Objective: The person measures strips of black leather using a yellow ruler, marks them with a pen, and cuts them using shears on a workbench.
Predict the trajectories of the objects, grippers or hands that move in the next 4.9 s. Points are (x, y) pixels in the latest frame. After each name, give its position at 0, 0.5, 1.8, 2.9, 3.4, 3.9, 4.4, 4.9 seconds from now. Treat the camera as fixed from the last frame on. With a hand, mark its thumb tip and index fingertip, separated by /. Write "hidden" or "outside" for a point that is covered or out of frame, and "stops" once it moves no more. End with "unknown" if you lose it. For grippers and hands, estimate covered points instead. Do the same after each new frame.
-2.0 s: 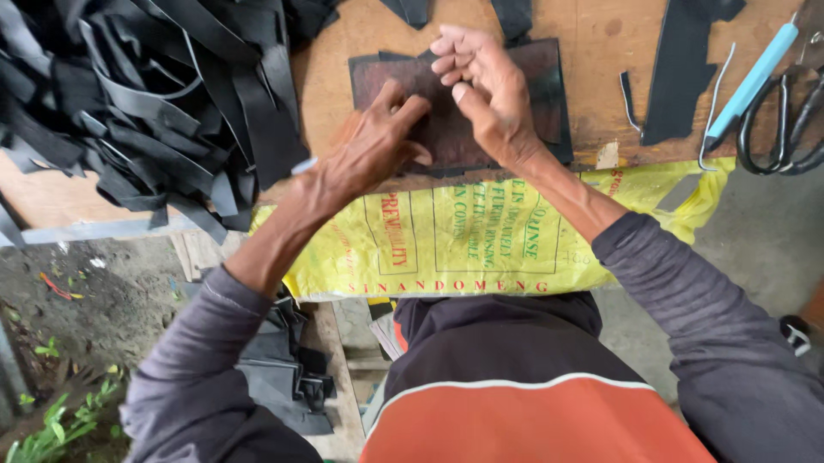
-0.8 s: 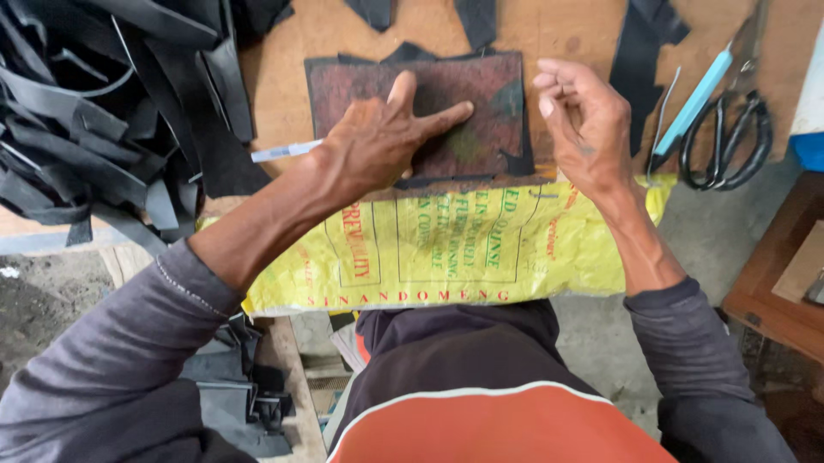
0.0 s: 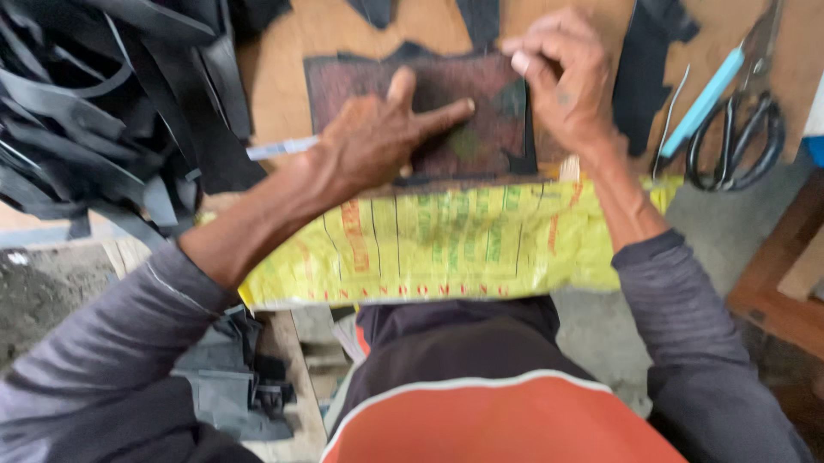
reddish-brown rectangular template: (420, 118) (420, 118) (435, 105) (427, 112) (429, 115) (435, 115) stops
ballpoint pen: (306, 144) (313, 146) (223, 160) (219, 177) (223, 182) (219, 183) stops
left hand: (401, 138)/(470, 105) (403, 160)/(474, 107) (341, 152)/(342, 102) (337, 168)/(344, 108) (340, 168)/(348, 109) (335, 188)/(333, 104) stops
right hand: (519, 60)/(511, 48) (550, 138)/(545, 104) (526, 148)/(523, 126) (519, 147)/(518, 130) (383, 149)/(396, 80) (394, 146)/(371, 58) (397, 146)/(375, 70) (396, 143)/(373, 70)

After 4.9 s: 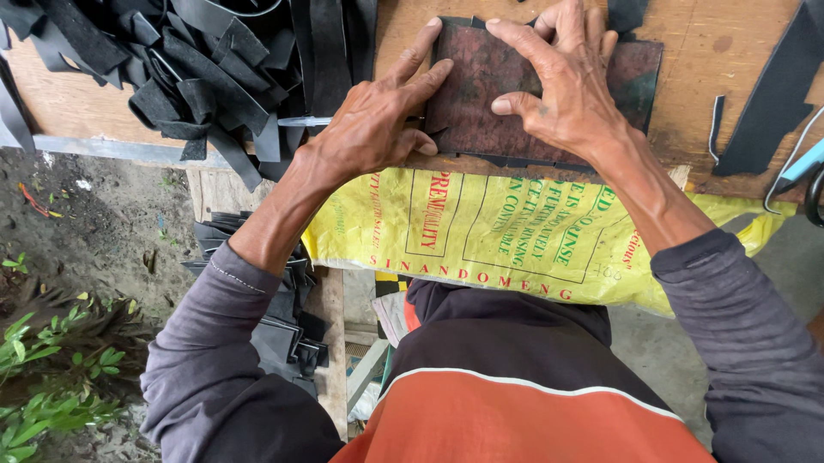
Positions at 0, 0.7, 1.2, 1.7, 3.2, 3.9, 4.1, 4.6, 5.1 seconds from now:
ballpoint pen: (322, 121) (323, 124) (364, 181) (358, 180) (344, 147) (441, 117) (475, 71) (433, 110) (432, 115)
left hand: (421, 147)/(446, 63) (419, 134)/(439, 51) (403, 82)/(406, 42) (419, 89)/(432, 41) (438, 120)/(454, 63) (452, 66)/(459, 54) (489, 103)/(474, 97) (536, 147)/(564, 109) (516, 147)/(576, 109)
right hand: (495, 115)/(498, 38) (460, 133)/(469, 62) (463, 130)/(457, 89) (460, 133)/(453, 88) (459, 139)/(466, 68) (469, 139)/(487, 58) (497, 110)/(515, 34) (568, 77)/(573, 11) (617, 175)/(669, 109)

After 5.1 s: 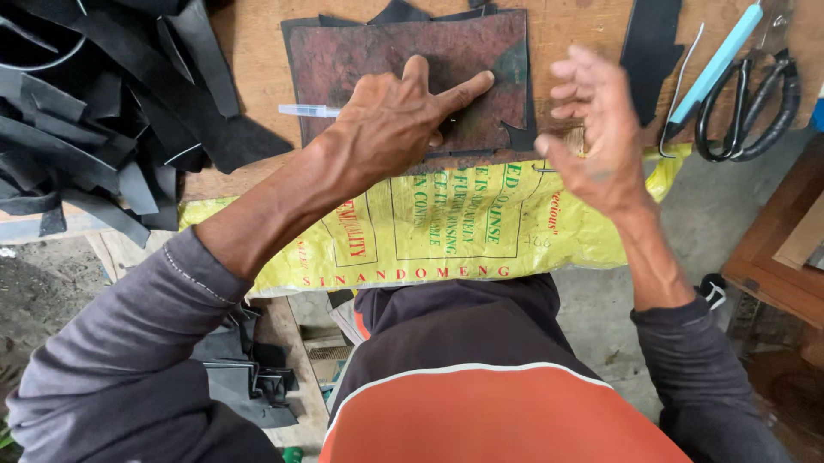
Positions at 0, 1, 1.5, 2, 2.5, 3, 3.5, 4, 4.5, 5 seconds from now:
ballpoint pen: (332, 112) (332, 109) (331, 106) (331, 105) (331, 105) (328, 105) (330, 98) (328, 101) (330, 97) (329, 94)
left hand: (434, 127)/(487, 72) (441, 127)/(490, 72) (439, 132)/(486, 71) (439, 131)/(486, 70) (441, 132)/(486, 69) (442, 130)/(485, 71) (444, 128)/(487, 70) (443, 128)/(488, 67) (443, 127)/(485, 68) (438, 126)/(480, 48)
right hand: (545, 138)/(582, 56) (534, 134)/(539, 77) (534, 115)/(533, 78) (547, 108)/(545, 66) (545, 141)/(561, 90) (541, 133)/(556, 80) (542, 135)/(559, 70) (551, 133)/(572, 75) (543, 138)/(560, 81) (547, 132)/(561, 69)

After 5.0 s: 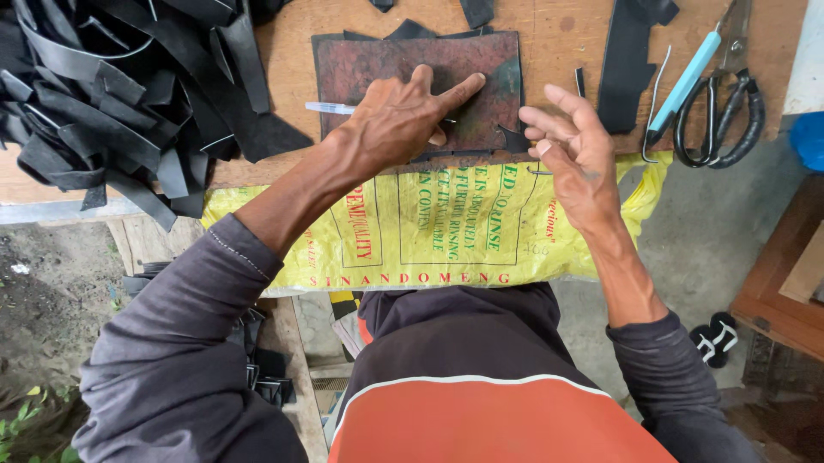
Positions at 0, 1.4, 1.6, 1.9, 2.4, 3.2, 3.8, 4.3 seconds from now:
reddish-brown rectangular template: (420, 98) (455, 73) (412, 58) (338, 84) (324, 93) (315, 87) stops
ballpoint pen: (348, 109) hidden hidden outside (201, 82) (322, 101) (580, 36) outside
straight black leather strip: hidden hidden hidden (511, 85) (510, 86) (563, 67) (600, 71) (600, 71)
left hand: (443, 140)/(480, 73) (409, 79)/(411, 7) (358, 26)/outside (298, 13)/(306, 0) (299, 30)/(300, 6) (341, 99)/(352, 66) (549, 145)/(545, 116) (579, 160)/(583, 143)
right hand: (539, 142)/(550, 89) (563, 85)/(569, 38) (582, 56)/(590, 11) (531, 80)/(551, 38) (507, 107)/(537, 48) (572, 72)/(599, 42) (604, 159)/(604, 148) (766, 37)/(789, 12)

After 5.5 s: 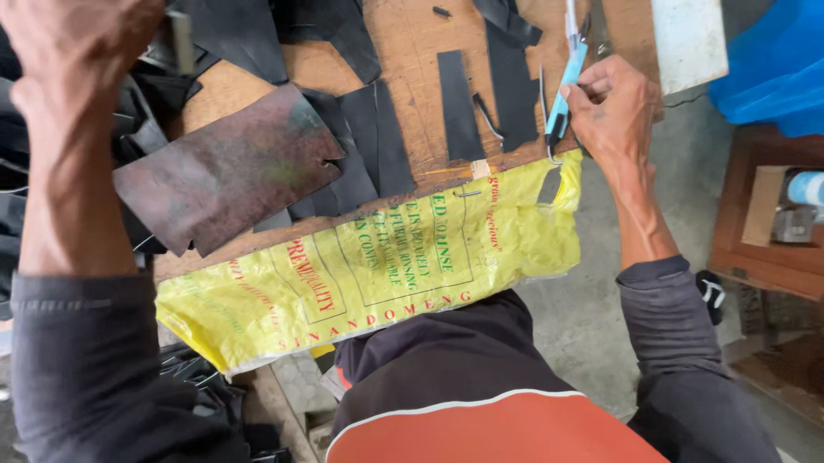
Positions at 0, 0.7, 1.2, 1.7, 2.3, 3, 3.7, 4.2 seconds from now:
yellow try-square ruler: hidden (267, 118) (328, 141) (323, 194) (313, 198) (469, 217) (414, 138) (410, 138)
tapered black leather strip: (390, 141) (390, 141) (390, 141) (387, 150) (433, 109) (381, 143) stops
right hand: (573, 87)/(586, 82) (557, 96)/(572, 82) (422, 136)/(420, 125) (382, 119)/(383, 90) (446, 135)/(453, 120) (472, 185)/(466, 174) (406, 147)/(401, 102) (403, 150)/(397, 106)

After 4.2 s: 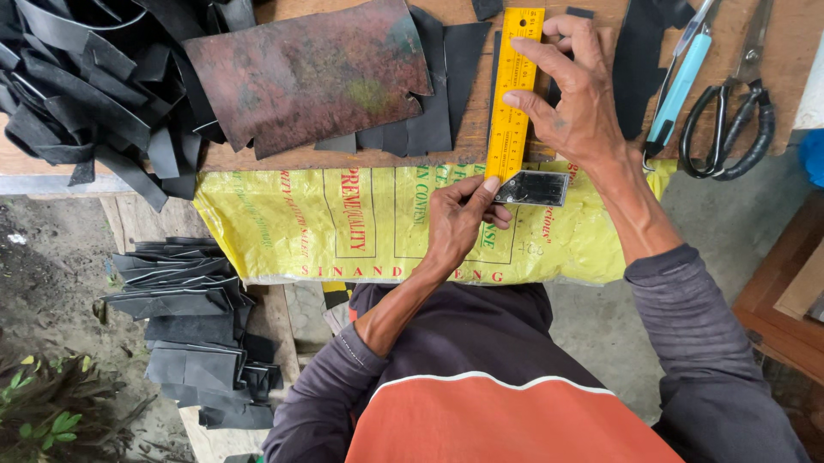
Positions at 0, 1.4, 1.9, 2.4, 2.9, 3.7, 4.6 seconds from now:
left hand: (493, 180)/(504, 181) (489, 181)/(489, 164) (487, 179)/(489, 163) (488, 180)/(488, 164) (489, 181)/(489, 165) stops
right hand: (505, 105)/(519, 53) (505, 103)/(493, 63) (504, 103)/(505, 45) (502, 103)/(516, 49) (503, 98)/(514, 50) (505, 150)/(508, 61) (506, 160)/(522, 54)

